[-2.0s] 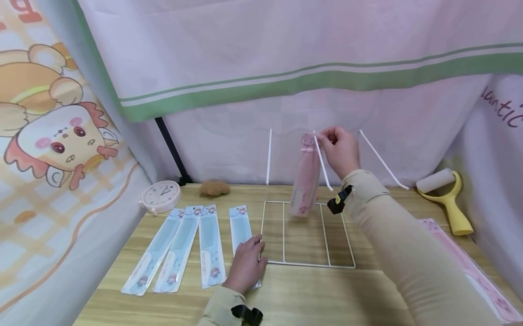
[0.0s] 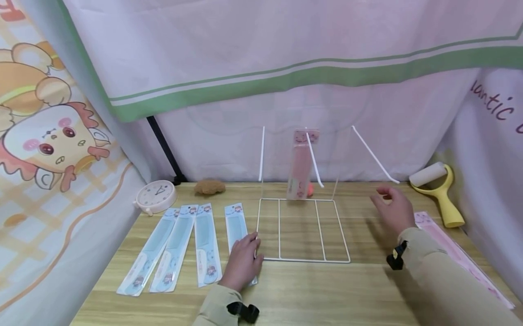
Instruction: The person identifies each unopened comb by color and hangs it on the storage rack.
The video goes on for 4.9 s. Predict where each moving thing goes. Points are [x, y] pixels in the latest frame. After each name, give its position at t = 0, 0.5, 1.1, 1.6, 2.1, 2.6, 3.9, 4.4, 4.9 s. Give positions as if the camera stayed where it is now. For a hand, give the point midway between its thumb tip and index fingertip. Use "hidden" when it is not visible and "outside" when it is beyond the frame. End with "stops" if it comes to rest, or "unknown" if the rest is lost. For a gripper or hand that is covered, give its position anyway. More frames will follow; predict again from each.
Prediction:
pink packaged comb: [459, 255] [459, 255] [418, 216] [416, 219] [417, 240] [424, 245] [383, 239] [354, 234] [344, 240]
yellow-handled lint roller: [441, 193] [441, 193] [441, 193] [427, 199] stops
right hand: [370, 191] [395, 197] [412, 215] [414, 221] [413, 220] [409, 212] [373, 192] [356, 187] [352, 189]

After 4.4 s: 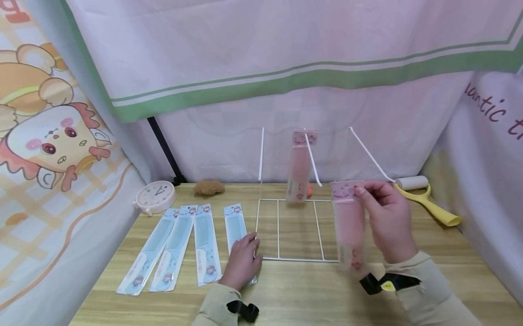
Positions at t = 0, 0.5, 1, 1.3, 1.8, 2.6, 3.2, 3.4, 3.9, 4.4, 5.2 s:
pink packaged comb: [350, 226] [341, 228] [323, 229] [319, 228] [311, 225] [305, 214] [304, 202] [304, 196] [306, 183] [303, 174] [300, 168]
right hand: [353, 186] [349, 188] [330, 186] [326, 185] [321, 185] [317, 179] [315, 167] [315, 162] [312, 149] [310, 141] [310, 145]

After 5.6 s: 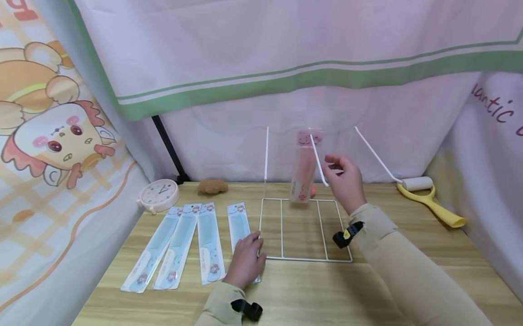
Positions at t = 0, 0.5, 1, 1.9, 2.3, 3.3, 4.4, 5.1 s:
blue packaged comb: [239, 234] [239, 234] [239, 234] [239, 234] [239, 234] [239, 234] [249, 240] [250, 240]
left hand: [260, 246] [260, 246] [260, 246] [261, 246] [261, 247] [243, 219] [237, 208] [240, 211]
right hand: [320, 161] [329, 189] [333, 211] [330, 242] stops

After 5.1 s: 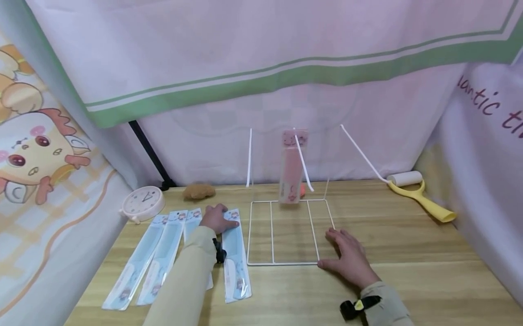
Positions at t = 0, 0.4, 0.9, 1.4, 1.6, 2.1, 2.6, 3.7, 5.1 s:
blue packaged comb: [235, 251] [235, 251] [235, 253] [241, 257] [243, 261] [248, 269] [245, 262] [250, 242] [258, 204]
left hand: [228, 216] [229, 215] [220, 210] [222, 210] [224, 212] [228, 216] [226, 208] [234, 184] [240, 160]

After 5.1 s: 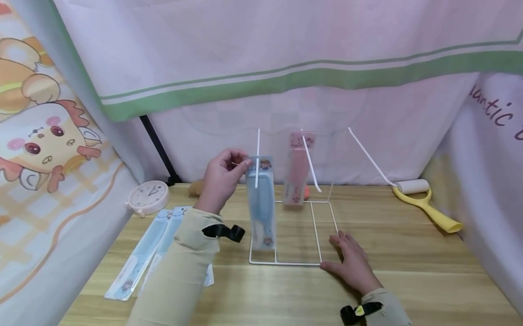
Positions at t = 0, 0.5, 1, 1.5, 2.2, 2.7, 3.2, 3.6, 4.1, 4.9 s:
blue packaged comb: [261, 204] [261, 187] [261, 174] [263, 172] [260, 165] stops
blue packaged comb: [209, 274] [209, 274] [209, 274] [209, 274] [209, 274] [209, 274] [209, 274] [210, 249] stops
left hand: [246, 159] [247, 145] [247, 136] [249, 132] [236, 151] [213, 183] [206, 203] [206, 207] [204, 209] [207, 213]

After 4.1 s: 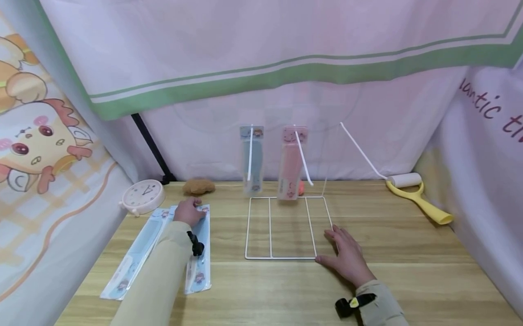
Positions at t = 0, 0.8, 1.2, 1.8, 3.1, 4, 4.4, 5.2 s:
blue packaged comb: [201, 244] [203, 248] [201, 248] [200, 248] [201, 236] [224, 236] [231, 236] [236, 244]
left hand: [199, 207] [202, 211] [204, 216] [202, 206] [215, 192] [231, 184] stops

